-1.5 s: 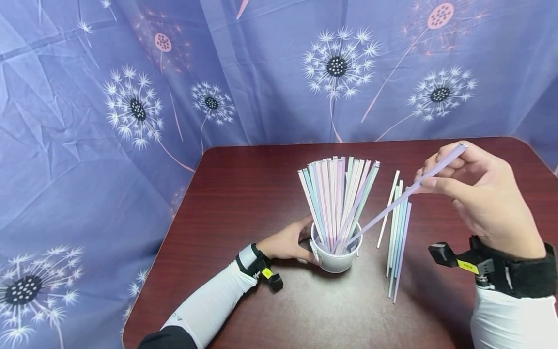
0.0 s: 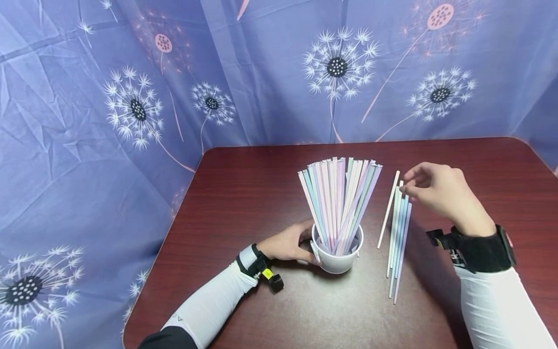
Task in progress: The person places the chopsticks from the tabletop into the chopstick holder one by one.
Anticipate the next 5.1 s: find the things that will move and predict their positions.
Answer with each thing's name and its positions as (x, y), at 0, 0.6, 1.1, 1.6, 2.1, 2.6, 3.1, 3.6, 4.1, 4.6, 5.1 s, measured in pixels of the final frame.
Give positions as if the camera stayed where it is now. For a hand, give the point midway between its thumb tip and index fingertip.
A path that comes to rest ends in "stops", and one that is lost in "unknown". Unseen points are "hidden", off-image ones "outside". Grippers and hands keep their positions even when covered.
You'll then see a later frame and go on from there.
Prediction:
purple chopstick: (403, 252) (406, 250) (431, 254) (438, 238) (419, 215) (422, 193) (400, 190) (367, 204) (358, 199) stops
right hand: (406, 186) (416, 214) (420, 215) (423, 197) (425, 182) (453, 170) (433, 173) (383, 183) (382, 182) (410, 195) (415, 206)

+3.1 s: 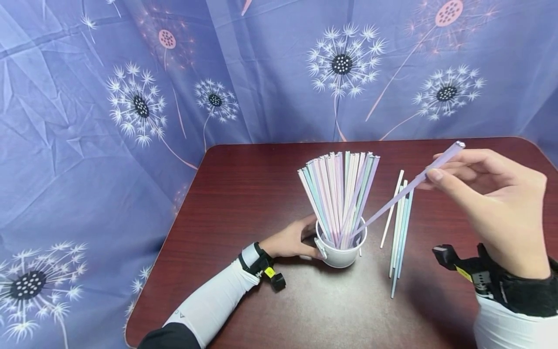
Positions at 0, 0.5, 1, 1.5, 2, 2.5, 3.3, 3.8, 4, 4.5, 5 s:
purple chopstick: (406, 190) (372, 203) (361, 198) stops
light blue chopstick: (405, 232) (405, 232) (405, 232) (405, 232) (406, 232) (435, 241) (421, 207) (417, 187) (396, 197) (364, 202) (364, 200)
right hand: (440, 173) (388, 183) (387, 182) (415, 195) (420, 206) (425, 209) (427, 172) (450, 162) (421, 177) (374, 190) (389, 186)

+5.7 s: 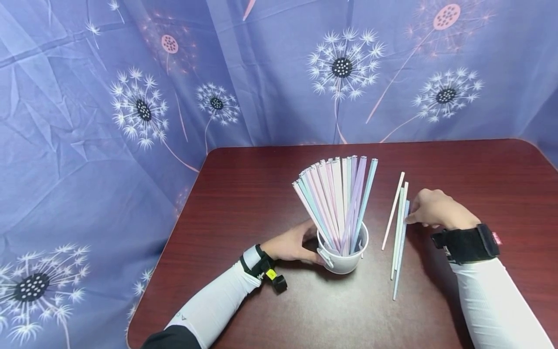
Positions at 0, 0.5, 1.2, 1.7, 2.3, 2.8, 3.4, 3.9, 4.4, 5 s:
light blue chopstick: (401, 250) (423, 248) (429, 238) (410, 210) (395, 199) (367, 203) (361, 204) stops
cream chopstick: (401, 225) (401, 225) (401, 225) (401, 225) (401, 225) (401, 225) (401, 225) (402, 225) (419, 230) (428, 240)
pale green chopstick: (397, 234) (397, 234) (397, 234) (397, 234) (397, 234) (397, 234) (397, 234) (397, 234) (419, 246) (426, 246)
right hand: (412, 222) (421, 218) (417, 202) (429, 179) (417, 181) (374, 193) (400, 183) (407, 201) (414, 208) (414, 216)

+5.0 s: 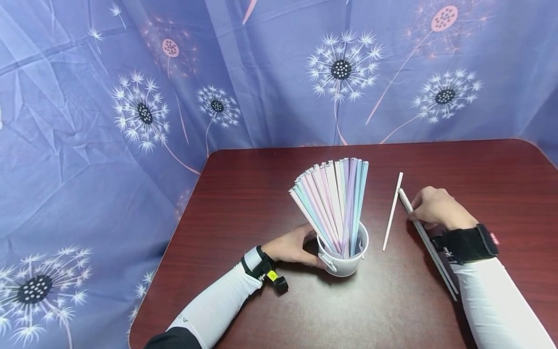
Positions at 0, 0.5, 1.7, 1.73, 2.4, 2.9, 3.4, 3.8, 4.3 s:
cream chopstick: (428, 240) (419, 212) (363, 207) (363, 207) (355, 204) stops
pale green chopstick: (426, 246) (425, 246) (425, 246) (425, 246) (425, 246) (426, 247) (424, 246) (429, 244) (412, 228)
right hand: (414, 217) (415, 189) (367, 204) (367, 204) (392, 195) (410, 208) (412, 214) (415, 210) (408, 193)

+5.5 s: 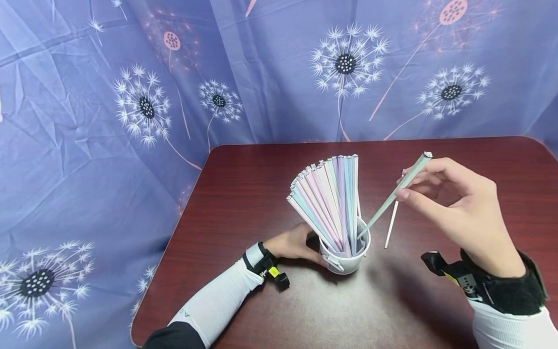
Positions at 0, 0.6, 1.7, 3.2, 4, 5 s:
pale green chopstick: (391, 199) (364, 205) (346, 199) stops
cream chopstick: (395, 209) (395, 209) (401, 224) (401, 189) (355, 200) (355, 200)
pink chopstick: (359, 207) (359, 207) (359, 207) (359, 207) hidden (389, 232)
right hand: (409, 189) (374, 197) (405, 207) (409, 183) (370, 202) (375, 216)

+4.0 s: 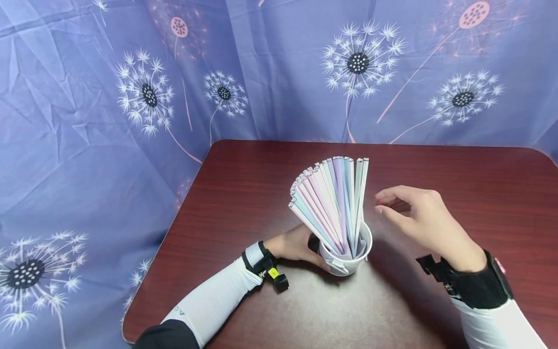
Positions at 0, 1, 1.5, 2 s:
pink chopstick: hidden (394, 238) (408, 248) (403, 222)
right hand: (380, 206) (381, 221) (397, 222) (401, 201)

